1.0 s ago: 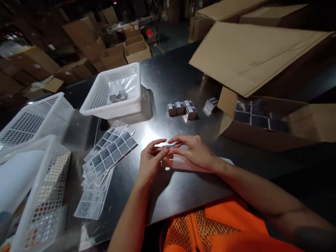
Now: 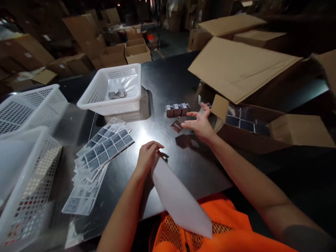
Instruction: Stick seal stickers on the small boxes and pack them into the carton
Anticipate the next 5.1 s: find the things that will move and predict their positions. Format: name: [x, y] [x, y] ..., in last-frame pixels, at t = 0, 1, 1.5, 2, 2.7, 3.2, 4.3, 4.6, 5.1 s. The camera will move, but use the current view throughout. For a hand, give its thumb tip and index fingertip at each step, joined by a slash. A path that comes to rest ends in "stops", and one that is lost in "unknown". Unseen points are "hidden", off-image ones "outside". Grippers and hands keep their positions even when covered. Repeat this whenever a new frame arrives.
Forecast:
small dark glossy box: [189, 122] [170, 152] [173, 154] [173, 154] [172, 154] [174, 156] [138, 135] [143, 135] [152, 139]
nearly empty white sticker backing sheet: [180, 200] [179, 197] [178, 198] [179, 198] [179, 198] [180, 196] [166, 170] [170, 165] [183, 159]
square printed seal sticker: [177, 125] [178, 148] [177, 148] [177, 149] [177, 148] [178, 154] hidden hidden hidden
left hand: [161, 145]/[162, 148] [170, 155]/[169, 142] [171, 157]/[171, 143] [170, 158]/[170, 144] [171, 157]/[170, 144] [176, 157]/[173, 147] [140, 135]/[130, 134] [144, 136]/[135, 134] [151, 139]/[144, 136]
right hand: [181, 124]/[196, 105] [179, 146]/[181, 135] [178, 147]/[185, 134] [178, 146]/[185, 133] [176, 147]/[186, 133] [179, 151]/[176, 135] [167, 176]/[168, 154] [171, 155]/[165, 150] [153, 158]/[151, 157]

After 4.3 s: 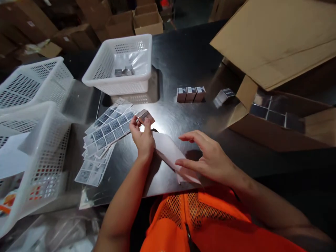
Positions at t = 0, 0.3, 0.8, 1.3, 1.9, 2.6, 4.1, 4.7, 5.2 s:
small dark glossy box: [145, 118] [149, 119] [158, 124] [158, 123] [172, 133] [173, 137] [172, 147] [291, 122] [296, 131]
nearly empty white sticker backing sheet: [173, 157] [177, 151] [192, 147] [182, 152] [191, 172] [189, 175] [191, 188] [195, 190] [200, 186]
square printed seal sticker: hidden hidden [161, 143] [157, 165] [198, 122] [182, 134] hidden hidden hidden
left hand: [147, 117]/[137, 116] [152, 119]/[142, 116] [159, 123]/[151, 120] [162, 122]/[153, 119] [174, 128]/[167, 118] [172, 124]/[172, 126] [175, 135]/[173, 124] [184, 135]/[181, 128] [191, 143]/[187, 140]
right hand: [175, 163]/[178, 141] [180, 142]/[173, 136] [160, 143]/[158, 142] [163, 158]/[162, 161] [200, 120]/[205, 115] [185, 134]/[191, 118] [184, 154]/[175, 125] [311, 116]/[300, 107] outside

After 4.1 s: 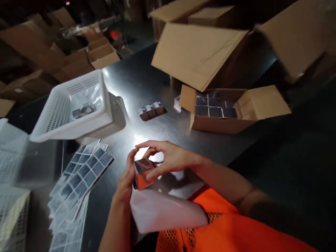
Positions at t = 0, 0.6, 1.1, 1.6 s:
small dark glossy box: [144, 172] [230, 108] [236, 114] [236, 114]
nearly empty white sticker backing sheet: [167, 212] [176, 209] [181, 202] [181, 201]
left hand: [135, 164]/[138, 149] [145, 160]/[149, 148] [157, 162]/[157, 158] [156, 166]/[153, 179]
right hand: [146, 181]/[134, 153] [234, 103]/[227, 97] [315, 109]/outside [279, 110]/[280, 106]

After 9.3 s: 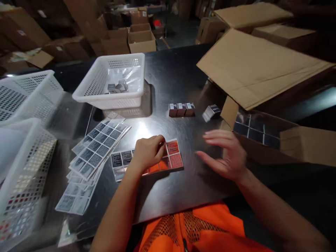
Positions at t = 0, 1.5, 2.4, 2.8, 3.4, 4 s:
small dark glossy box: [173, 110] [173, 111] [177, 132] [175, 141] [179, 144] [180, 144]
sheet of dark printed stickers: [148, 160] [141, 165] [151, 160] stops
square printed seal sticker: [173, 147] [175, 79] [179, 113] [182, 131] [182, 145] [181, 146]
square printed seal sticker: [176, 161] [167, 169] [177, 170] stops
left hand: [162, 144]/[162, 145] [160, 136]/[155, 149] [169, 145]/[166, 126] [171, 146]/[168, 132] [175, 151]/[174, 136] [177, 150]/[175, 138]
right hand: [197, 151]/[200, 137] [171, 112]/[169, 87] [182, 128]/[173, 132] [186, 134]/[184, 128] [183, 142]/[188, 130] [181, 143]/[191, 132]

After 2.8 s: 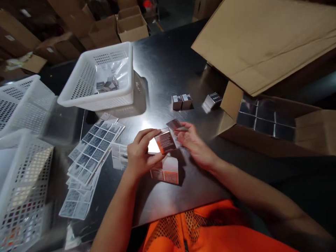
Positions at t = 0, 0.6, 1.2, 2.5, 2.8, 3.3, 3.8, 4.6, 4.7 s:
small dark glossy box: [165, 142] [172, 144] [173, 144] [161, 134] [152, 130] [151, 130] [155, 132] [174, 139] [175, 139]
sheet of dark printed stickers: [146, 163] [146, 163] [146, 163] [146, 163] [147, 167] [147, 163] [158, 172] stops
square printed seal sticker: [175, 129] [175, 146] [175, 146] [161, 134] hidden hidden hidden hidden hidden
square printed seal sticker: [171, 177] [171, 177] [171, 177] [171, 177] hidden hidden hidden [180, 142] [180, 142]
left hand: [164, 146]/[159, 131] [171, 150]/[168, 135] [172, 150]/[169, 136] [162, 141]/[154, 127] [156, 137]/[145, 127] [156, 135]/[145, 127] [157, 142]/[149, 130] [173, 149]/[165, 135] [174, 149]/[166, 135]
right hand: [178, 133]/[178, 125] [175, 143]/[182, 127] [174, 143]/[186, 129] [170, 153]/[178, 139] [167, 165]/[164, 155] [172, 160]/[166, 161] unknown

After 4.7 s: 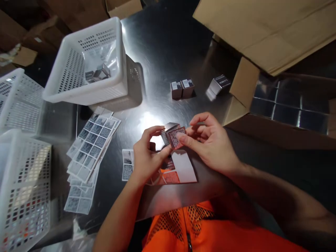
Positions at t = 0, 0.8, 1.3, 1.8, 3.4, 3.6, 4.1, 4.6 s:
small dark glossy box: [173, 135] [173, 135] [173, 135] [174, 143] hidden hidden hidden hidden
sheet of dark printed stickers: [159, 167] [159, 167] [159, 167] [159, 167] [146, 151] [156, 149] [156, 153] [151, 160]
left hand: [173, 145]/[163, 129] [174, 145]/[164, 130] [171, 143]/[164, 131] [171, 151]/[158, 128] unknown
right hand: [176, 136]/[191, 125] [174, 139]/[191, 126] [175, 138]/[189, 125] [181, 154]/[173, 126] [170, 155]/[168, 145] [177, 146]/[176, 140] [176, 149]/[172, 139] [171, 172]/[172, 171]

